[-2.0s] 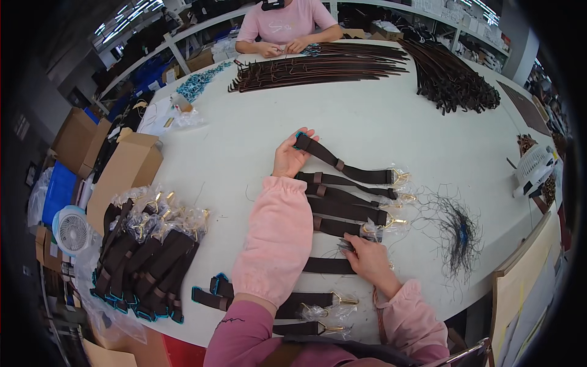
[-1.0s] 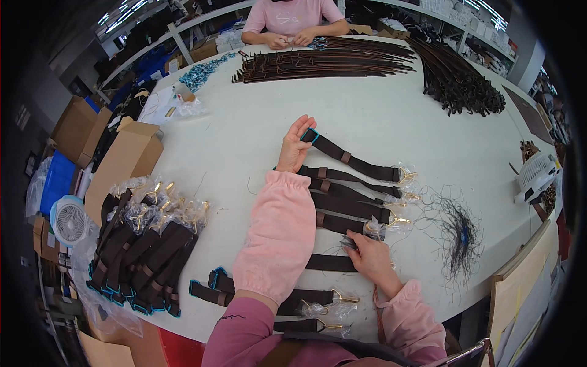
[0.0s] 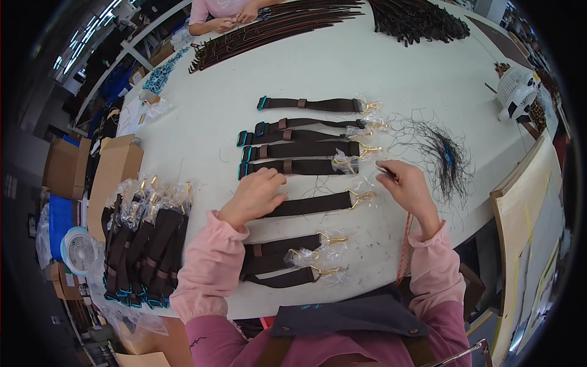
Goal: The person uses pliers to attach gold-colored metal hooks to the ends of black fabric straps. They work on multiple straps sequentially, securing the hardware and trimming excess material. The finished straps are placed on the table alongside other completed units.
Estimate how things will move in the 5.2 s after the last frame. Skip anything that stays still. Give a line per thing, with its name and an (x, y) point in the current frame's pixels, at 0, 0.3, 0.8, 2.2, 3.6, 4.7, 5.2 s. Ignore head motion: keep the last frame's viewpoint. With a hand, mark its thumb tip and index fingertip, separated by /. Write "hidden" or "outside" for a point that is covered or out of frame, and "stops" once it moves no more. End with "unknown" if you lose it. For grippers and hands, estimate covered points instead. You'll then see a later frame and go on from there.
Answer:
black strap with gold hook: (301, 206) (299, 200) (273, 247) (293, 243) stops
black strap with gold hook: (301, 167) (301, 167) (301, 167) (268, 193) (289, 202) stops
small metal thread snips: (387, 172) (374, 194) (344, 252) (316, 191) (348, 182) (356, 190) (351, 193)
left hand: (282, 193)/(281, 182) (255, 210)/(253, 194) (230, 273)/(227, 247) (290, 197)/(288, 179) (330, 200)/(324, 197) (328, 201)/(326, 199) (331, 196)/(331, 199)
right hand: (379, 178)/(377, 164) (371, 199)/(373, 188) (343, 254)/(346, 238) (326, 194)/(325, 169) (351, 187)/(352, 178) (358, 198)/(358, 189) (355, 199)/(355, 191)

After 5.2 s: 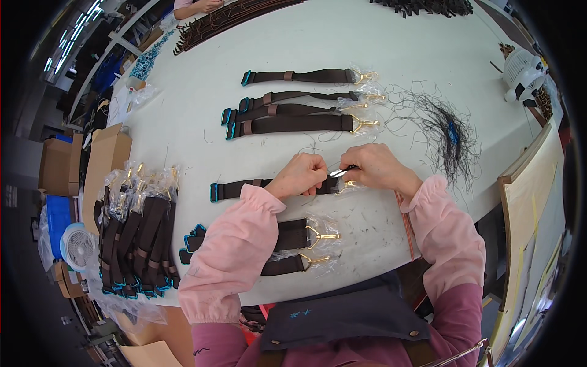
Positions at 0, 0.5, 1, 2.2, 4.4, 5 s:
black strap with gold hook: (277, 187) (277, 187) (277, 186) (288, 182) stops
small metal thread snips: (344, 172) (346, 170) (342, 170) (360, 174) (349, 185) (354, 186)
left hand: (322, 175)/(322, 179) (320, 172)/(322, 175) (318, 172)/(321, 174) (319, 162)/(322, 157) (332, 175)/(330, 172) (329, 183)/(328, 174)
right hand: (349, 178)/(348, 170) (348, 178)/(349, 169) (347, 179)/(346, 169) (369, 182)/(364, 169) (352, 193)/(358, 184) (357, 194)/(364, 188)

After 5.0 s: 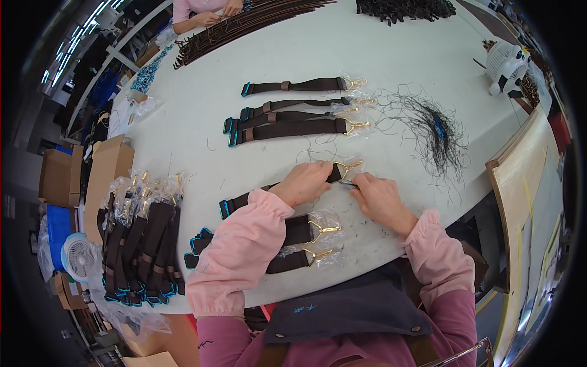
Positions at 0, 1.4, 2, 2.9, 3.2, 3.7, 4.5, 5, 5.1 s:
small metal thread snips: (350, 184) (363, 157) (355, 161) (343, 165) (343, 162) (342, 165) stops
left hand: (327, 183)/(325, 175) (310, 189)/(309, 175) (313, 174)/(313, 169) (324, 169)/(324, 168) stops
right hand: (354, 192)/(360, 185) (356, 167)/(361, 156) (357, 166)/(361, 161) (348, 170)/(349, 162) (348, 170)/(347, 160) (347, 172)/(346, 163) stops

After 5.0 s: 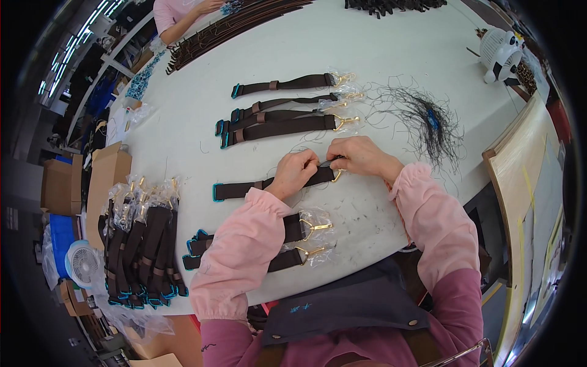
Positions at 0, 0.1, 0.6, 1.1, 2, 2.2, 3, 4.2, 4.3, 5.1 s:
small metal thread snips: (331, 162) (332, 163) (330, 162) (348, 156) (335, 176) (331, 178) (346, 181) (346, 179) (346, 179) (337, 176)
left hand: (313, 163)/(313, 162) (313, 163)/(312, 162) (313, 163)/(312, 162) (314, 154)/(314, 160) (317, 149)/(318, 156) (323, 142)/(325, 149) (311, 181)/(314, 177) (327, 176)/(328, 171) (327, 176)/(328, 171) (326, 170)/(321, 170)
right hand: (335, 166)/(335, 160) (335, 167)/(335, 160) (334, 167)/(335, 161) (349, 165)/(351, 153) (336, 184)/(342, 177) (335, 184)/(341, 176) (347, 190)/(352, 180) (349, 188)/(356, 178) (349, 188)/(356, 178) (346, 184)/(345, 178)

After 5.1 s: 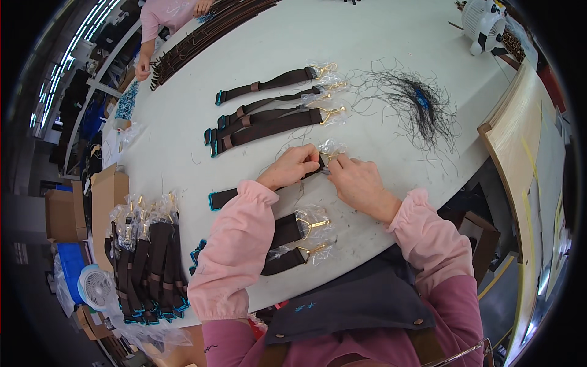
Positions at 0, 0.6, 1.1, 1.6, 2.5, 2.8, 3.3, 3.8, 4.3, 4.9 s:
black strap with gold hook: (271, 183) (271, 184) (283, 172) (260, 202) (253, 242) (261, 233) (276, 225) stops
black strap with gold hook: (269, 127) (269, 127) (269, 127) (269, 127) (269, 127) (269, 127) (269, 128) (275, 190) (264, 199) (264, 198)
small metal thread snips: (329, 171) (328, 166) (365, 134) (360, 149) (323, 203) (272, 170) (403, 103) (334, 167) (332, 164) (319, 163)
loose black thread clippings: hidden hidden (301, 151) (301, 151) (301, 151) (309, 145) (403, 95) hidden hidden hidden
left hand: (318, 166)/(312, 167) (315, 150)/(313, 152) (251, 183)/(245, 170) (228, 220)/(223, 206) (262, 269)/(252, 233) (277, 262)/(265, 225) (243, 168)/(238, 153) (249, 202)/(246, 188) (310, 171)/(305, 166) (302, 169)/(301, 171)
right hand: (340, 177)/(338, 171) (334, 170)/(335, 160) (356, 142)/(369, 148) (350, 160)/(363, 163) (319, 213)/(329, 205) (272, 175)/(271, 159) (404, 110)/(403, 99) (336, 173)/(334, 161) (331, 175)/(335, 162) (327, 169)/(320, 161)

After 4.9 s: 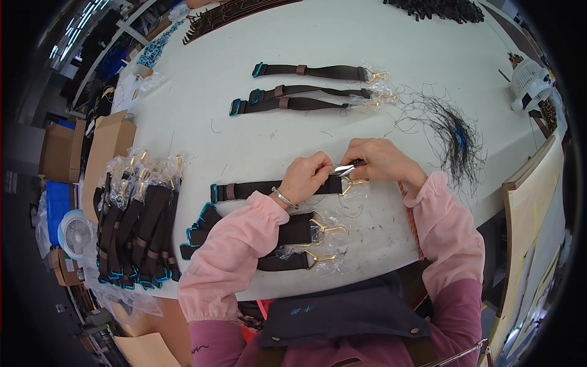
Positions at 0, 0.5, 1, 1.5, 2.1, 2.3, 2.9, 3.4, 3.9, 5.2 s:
black strap with gold hook: (281, 188) (280, 188) (280, 188) (280, 188) (279, 188) (279, 188) (284, 186) (293, 178) stops
small metal thread snips: (348, 168) (345, 169) (343, 171) (343, 173) (343, 172) (342, 172) (356, 190) (364, 179) (359, 178) (353, 177)
left hand: (328, 169)/(326, 170) (328, 169)/(325, 170) (325, 163)/(323, 163) (324, 164)/(322, 163) (324, 163)/(322, 163) (324, 163)/(322, 163) (343, 140)/(341, 148) (342, 171)/(347, 159) (346, 171)/(347, 164) (342, 170)/(343, 166)
right hand: (355, 177)/(349, 166) (350, 177)/(345, 169) (350, 179)/(346, 171) (350, 180)/(345, 169) (352, 180)/(347, 171) (348, 180)/(344, 171) (364, 198)/(361, 189) (367, 191)/(371, 175) (364, 187)/(370, 178) (366, 190)/(364, 180)

